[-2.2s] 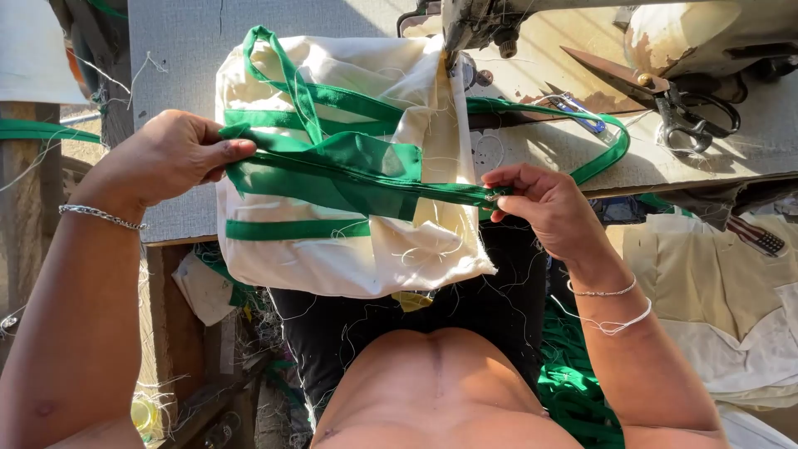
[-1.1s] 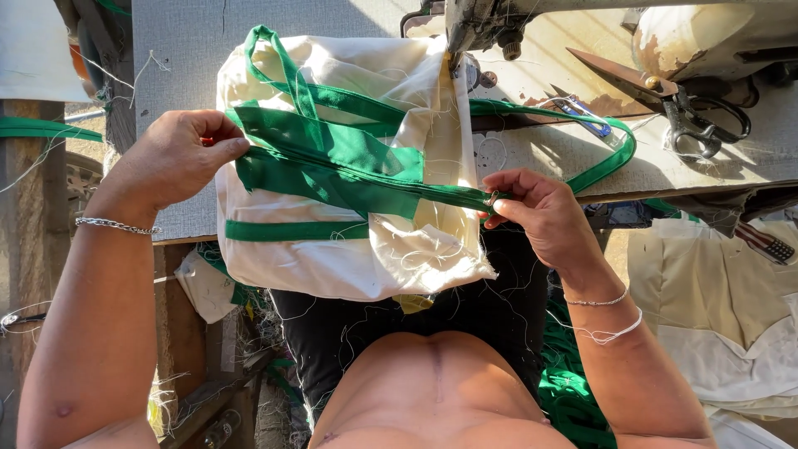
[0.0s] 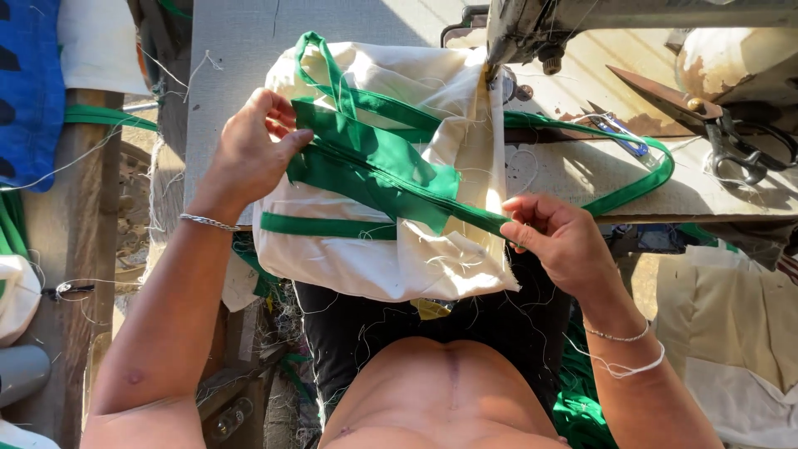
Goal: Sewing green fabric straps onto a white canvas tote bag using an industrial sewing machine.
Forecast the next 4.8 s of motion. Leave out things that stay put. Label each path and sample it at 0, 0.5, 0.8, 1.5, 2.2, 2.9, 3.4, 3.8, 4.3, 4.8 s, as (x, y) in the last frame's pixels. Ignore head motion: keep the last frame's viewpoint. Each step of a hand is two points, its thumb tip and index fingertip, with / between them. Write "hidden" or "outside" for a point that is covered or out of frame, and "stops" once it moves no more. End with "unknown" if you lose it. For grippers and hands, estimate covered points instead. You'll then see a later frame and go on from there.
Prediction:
green zipper panel: (380, 172) (458, 212) (461, 211) (462, 207) (466, 207) (456, 212) (465, 213) (469, 218) (466, 220) (459, 217)
left hand: (311, 135)/(293, 116) (482, 120)/(486, 124) (457, 147)/(455, 122) (480, 119)/(483, 123) (492, 151)/(490, 111) (489, 146)/(482, 113) (488, 187)/(488, 167) (485, 188)/(491, 166) (487, 191)/(494, 169) (487, 178)/(488, 156)
right hand: (507, 227)/(508, 208) (479, 315)/(480, 292) (464, 340)/(466, 330) (492, 183)/(509, 164) (512, 169)/(512, 147) (476, 191)/(481, 188) (488, 240)/(510, 237) (513, 247)/(492, 245) (496, 293)/(482, 294) (480, 183)/(481, 154)

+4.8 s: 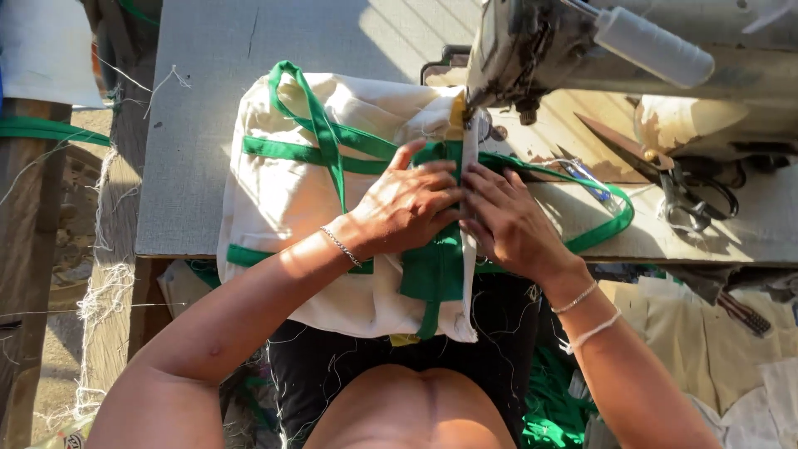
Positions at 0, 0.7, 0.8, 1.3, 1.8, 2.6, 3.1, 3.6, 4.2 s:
white canvas tote bag with green handles: (347, 202) (359, 204) (361, 203) (368, 199) (379, 179) (380, 173) (390, 172) (379, 180) (386, 188)
green zipper panel: (435, 256) (438, 241) (439, 239) (443, 231) (442, 212) (440, 200) (462, 195) (451, 177) (467, 193)
left hand: (463, 217)/(465, 195) (454, 198)/(469, 158) (455, 197)/(468, 162) (454, 188)/(472, 159) (452, 170)/(471, 142) (454, 171)/(459, 146) (443, 225)/(441, 232) (438, 295)/(436, 273) (426, 347)/(408, 300)
right hand: (456, 223)/(457, 194) (465, 229)/(463, 190) (464, 229)/(462, 191) (459, 226)/(458, 190) (461, 203)/(457, 167) (462, 197)/(461, 165) (505, 244)/(506, 246) (461, 296)/(478, 263) (463, 331)/(463, 328)

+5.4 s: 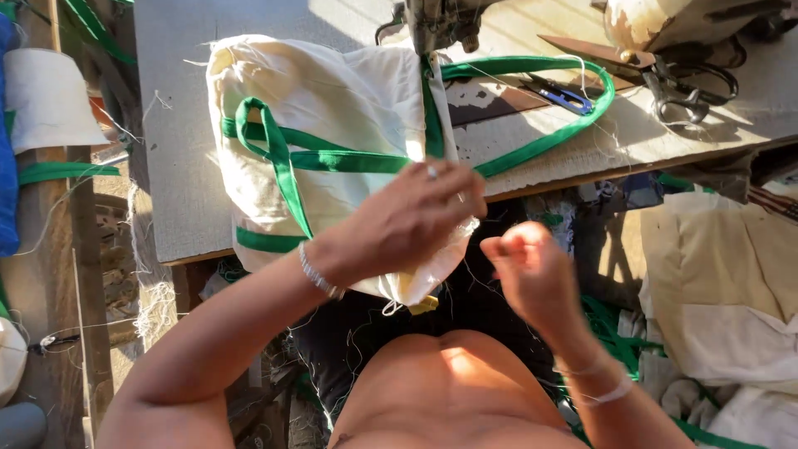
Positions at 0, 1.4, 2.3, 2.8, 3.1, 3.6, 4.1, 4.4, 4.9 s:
white canvas tote bag with green handles: (339, 162) (291, 188) (331, 164) (330, 166) (338, 168) stops
green zipper panel: (433, 118) (380, 155) (421, 141) (428, 152) stops
left hand: (458, 212)/(480, 214) (386, 233)/(401, 211) (420, 225)/(445, 197) (449, 237)/(457, 229) (496, 275)/(467, 245) (462, 247)/(452, 238) (470, 245)/(454, 236) (469, 257)/(457, 239) (471, 252)/(473, 238)
right hand: (487, 244)/(506, 256) (443, 272)/(421, 233) (486, 216)/(478, 212) (489, 231)/(478, 238) (480, 236)/(474, 237) (481, 227)/(473, 231) (474, 226)/(470, 232) (466, 225)/(463, 228) (478, 232)/(479, 242)

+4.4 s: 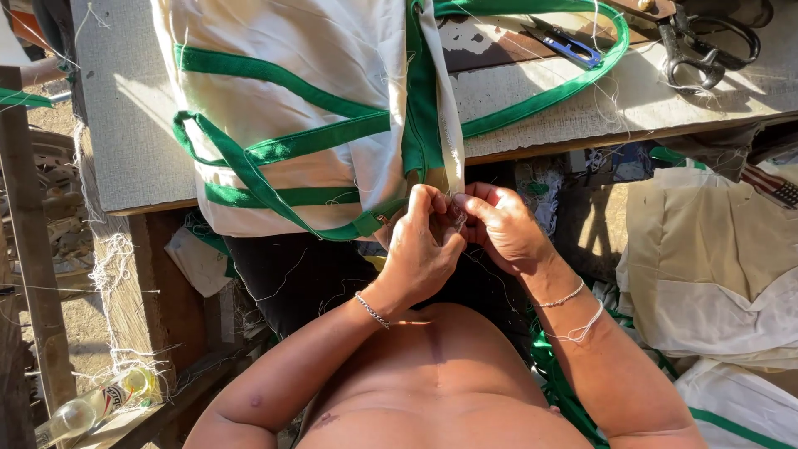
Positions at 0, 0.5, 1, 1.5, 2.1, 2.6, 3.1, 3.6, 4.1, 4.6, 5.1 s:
white canvas tote bag with green handles: (312, 118) (313, 120) (309, 124) (302, 123) (302, 111) (305, 101) (303, 82) (313, 85) (320, 69) (312, 71) (305, 78)
green zipper panel: (421, 110) (421, 110) (421, 110) (421, 110) (421, 110) (421, 110) (408, 69) stops
left hand: (452, 229)/(441, 210) (455, 224)/(458, 210) (439, 225)/(446, 208) (430, 210)/(437, 220) (420, 214)/(424, 220) (449, 241)/(452, 196) (411, 208)/(427, 154) (415, 178)/(439, 134) (421, 174)/(443, 134) (429, 191)/(442, 147) (419, 193)/(436, 151)
right hand: (452, 195)/(448, 197) (464, 203)/(464, 213) (451, 219)/(448, 220) (431, 207)/(418, 199) (437, 207)/(419, 201) (443, 213)/(427, 205) (435, 219)/(422, 205) (446, 219)/(437, 206) (456, 205)/(449, 196) (456, 190)/(448, 186) (454, 188)/(438, 184)

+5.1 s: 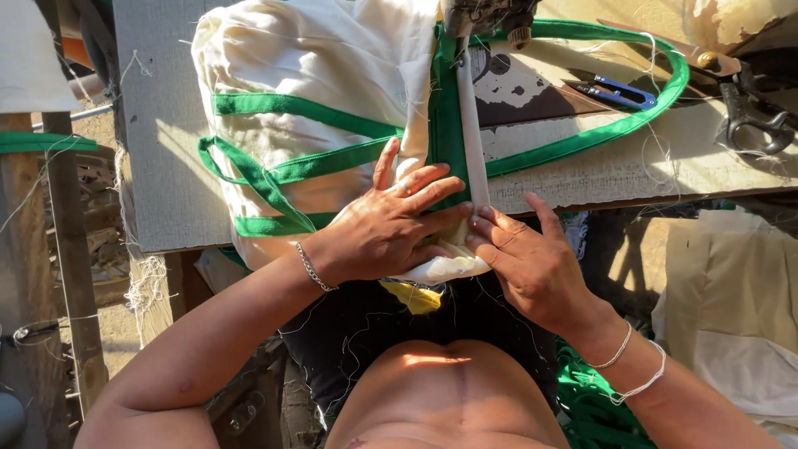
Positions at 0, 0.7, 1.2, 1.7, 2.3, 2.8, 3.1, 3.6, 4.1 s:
left hand: (448, 254)/(467, 211) (408, 237)/(429, 192) (327, 244)/(385, 235) (446, 241)/(455, 200) (447, 263)/(455, 201) (439, 275)/(462, 222) (437, 276)/(455, 202) (440, 277)/(459, 204) (449, 273)/(467, 199)
right hand: (485, 253)/(469, 247) (495, 214)/(479, 218) (480, 238)/(469, 249) (495, 253)/(461, 249) (483, 261)/(463, 251) (483, 261)/(456, 248) (492, 261)/(473, 257) (496, 259)/(475, 259) (501, 254)/(489, 258)

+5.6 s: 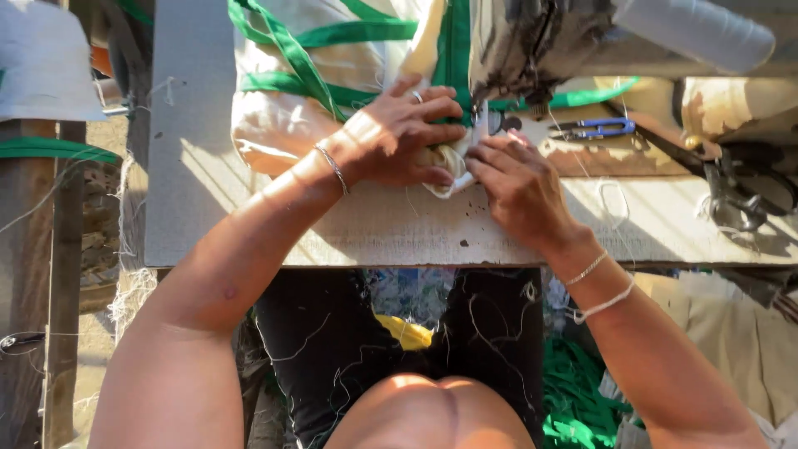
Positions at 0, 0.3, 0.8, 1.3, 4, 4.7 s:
white canvas tote bag with green handles: (355, 81) (352, 71) (348, 57) (366, 49) (343, 172) (371, 174)
green zipper panel: (456, 56) (456, 47) (448, 57) (456, 15) (469, 107) (473, 108)
left hand: (448, 180)/(465, 127) (448, 179)/(464, 123) (432, 52)/(466, 30) (396, 5)/outside (422, 345)/(413, 330) (481, 221)/(481, 197)
right hand: (484, 160)/(467, 155) (486, 163)/(469, 154) (476, 149)/(463, 140) (470, 149)/(457, 145) (491, 293)/(496, 296) (494, 233)/(501, 194)

